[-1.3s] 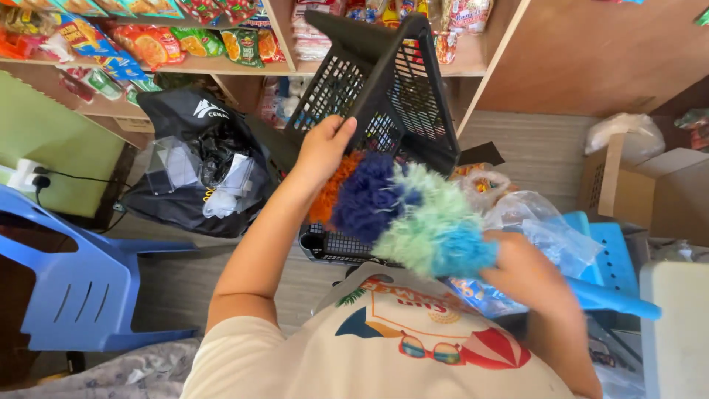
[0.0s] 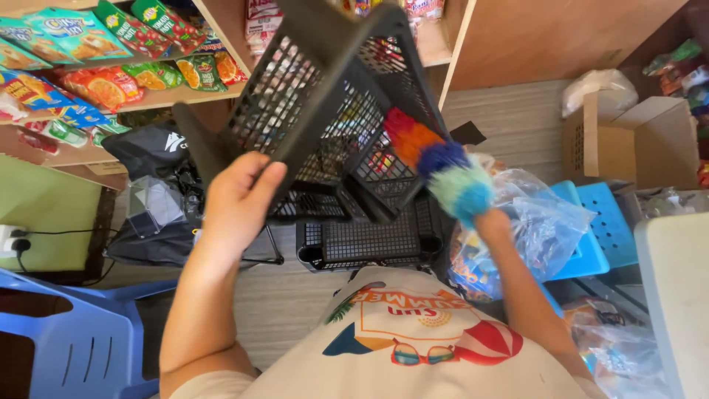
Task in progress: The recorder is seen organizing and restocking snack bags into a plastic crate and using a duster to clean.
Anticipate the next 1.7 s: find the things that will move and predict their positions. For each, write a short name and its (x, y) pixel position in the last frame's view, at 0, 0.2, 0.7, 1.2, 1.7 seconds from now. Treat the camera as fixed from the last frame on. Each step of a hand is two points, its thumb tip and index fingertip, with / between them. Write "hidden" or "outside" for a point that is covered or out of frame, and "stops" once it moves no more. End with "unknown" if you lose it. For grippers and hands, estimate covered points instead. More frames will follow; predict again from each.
black plastic crate: (327, 116) (349, 146) (353, 111) (346, 89) (358, 103)
multicolored fluffy duster: (452, 177) (501, 215) (442, 150) (394, 145) (406, 211)
left hand: (277, 167)/(276, 174) (259, 168)/(262, 177) (328, 150)/(326, 163) (310, 119)/(312, 134) (302, 119)/(305, 136)
right hand: (476, 218)/(482, 218) (521, 244)/(528, 238) (472, 203)/(476, 202) (429, 210)/(425, 198) (442, 251)/(448, 238)

